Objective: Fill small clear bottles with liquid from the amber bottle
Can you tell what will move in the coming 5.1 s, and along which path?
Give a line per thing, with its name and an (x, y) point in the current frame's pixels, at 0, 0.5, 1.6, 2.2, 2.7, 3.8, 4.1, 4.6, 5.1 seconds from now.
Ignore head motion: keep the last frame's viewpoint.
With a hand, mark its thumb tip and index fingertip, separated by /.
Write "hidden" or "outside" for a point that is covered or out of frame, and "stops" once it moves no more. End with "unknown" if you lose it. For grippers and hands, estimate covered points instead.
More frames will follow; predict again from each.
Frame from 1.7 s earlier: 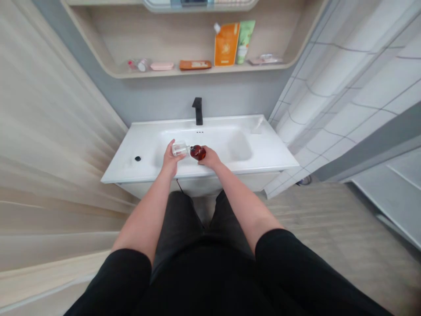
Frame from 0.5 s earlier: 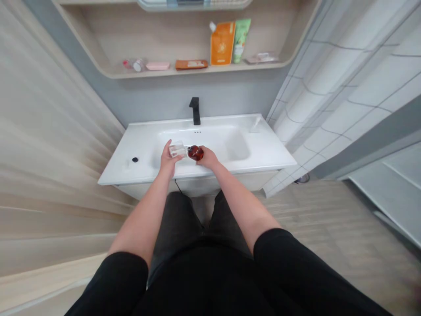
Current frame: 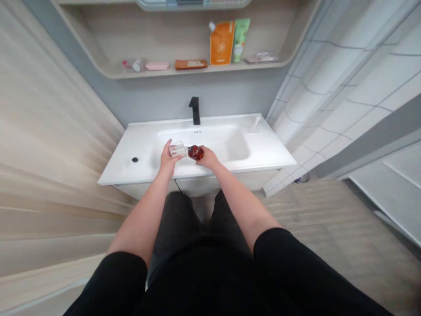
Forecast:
small clear bottle: (178, 150) (178, 150) (178, 148) (179, 146) (180, 143) (184, 138) (184, 137) (186, 134) (188, 133)
left hand: (185, 156)/(173, 140) (184, 155)/(173, 139) (184, 155)/(174, 137) (184, 153)/(176, 134) (186, 150)/(179, 131) (187, 147)/(183, 127) (188, 146)/(184, 126) (189, 145)/(187, 124) (192, 144)/(190, 123)

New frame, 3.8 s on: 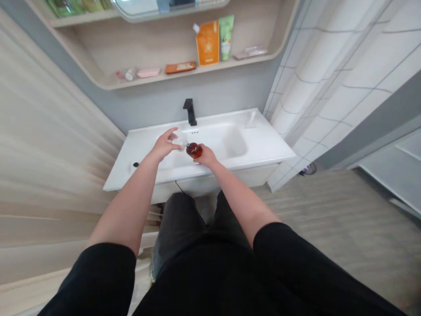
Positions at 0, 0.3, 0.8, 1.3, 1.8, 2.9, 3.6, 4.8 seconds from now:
small clear bottle: (180, 140) (180, 139) (181, 136) (183, 134) (186, 133) (189, 131) (191, 130) (193, 130)
left hand: (183, 148)/(178, 129) (184, 147)/(179, 128) (184, 147)/(181, 126) (187, 145)/(184, 124) (188, 144)/(187, 123) (191, 142)/(193, 121) stops

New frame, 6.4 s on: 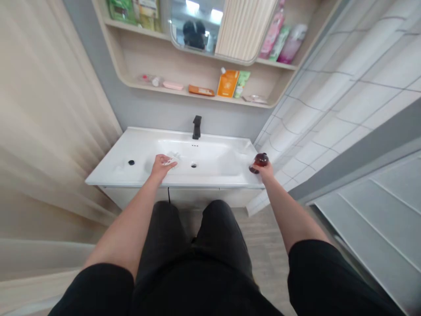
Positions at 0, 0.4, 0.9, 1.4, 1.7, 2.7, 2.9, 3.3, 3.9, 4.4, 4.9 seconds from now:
small clear bottle: (171, 159) (170, 158) (182, 163) (195, 165) stops
white pump top with tube: (120, 163) (120, 163) (120, 163) (120, 163) (120, 163) (166, 156) (180, 158) (190, 160) stops
right hand: (251, 164)/(258, 160) (261, 167)/(271, 163) (185, 172)/(187, 157) (191, 169)/(196, 160) (191, 170)/(195, 161) (189, 172)/(193, 162) stops

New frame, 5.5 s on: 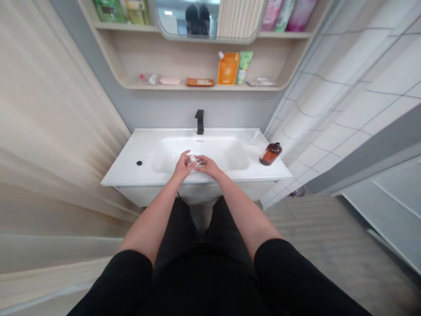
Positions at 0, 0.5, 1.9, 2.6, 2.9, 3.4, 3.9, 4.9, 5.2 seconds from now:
amber bottle: (270, 154) (270, 154) (270, 154) (270, 154) (270, 154) (270, 154) (271, 154) (243, 156) (229, 155)
small clear bottle: (199, 163) (199, 164) (254, 142) stops
white pump top with tube: (192, 158) (192, 158) (256, 134) stops
small black cap: (139, 163) (139, 163) (139, 163) (139, 163) (139, 163) (139, 163) (160, 158) (137, 163) (136, 167)
left hand: (195, 163)/(190, 152) (196, 161)/(194, 158) (195, 169)/(200, 164) (196, 167)/(199, 163) (177, 161)/(179, 155) (139, 167)/(138, 166) (162, 160)/(163, 163) (135, 167)/(135, 167) (135, 172)/(133, 167)
right hand: (193, 170)/(194, 159) (193, 170)/(194, 159) (250, 143)/(257, 141) (218, 155)/(220, 148) (201, 168)/(200, 166) (211, 165)/(209, 160) (263, 157)/(279, 154) (234, 160)/(245, 149) (221, 161)/(230, 148)

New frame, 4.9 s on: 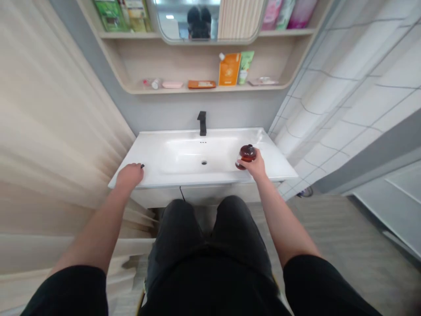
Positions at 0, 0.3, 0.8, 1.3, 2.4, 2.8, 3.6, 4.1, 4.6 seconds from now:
amber bottle: (247, 156) (232, 156) (216, 159) (206, 168) (205, 171) (204, 172) (219, 166) (278, 153) (280, 152)
small black cap: (142, 166) (142, 170) (158, 160) (203, 154) (201, 163) (201, 162) (218, 159) (285, 144) (285, 145)
left hand: (140, 170)/(140, 169) (140, 174)/(139, 170) (165, 161)/(160, 160) (207, 154)/(201, 151) (208, 164)/(208, 156) (207, 166)/(202, 153) (197, 166)/(196, 158) (183, 172)/(181, 172) (181, 171)/(179, 174)
right hand: (238, 161)/(249, 149) (224, 162)/(234, 149) (209, 166)/(216, 151) (197, 174)/(203, 156) (198, 180)/(202, 159) (198, 181)/(201, 159) (213, 176)/(218, 156) (268, 153)/(282, 148) (258, 156)/(262, 151)

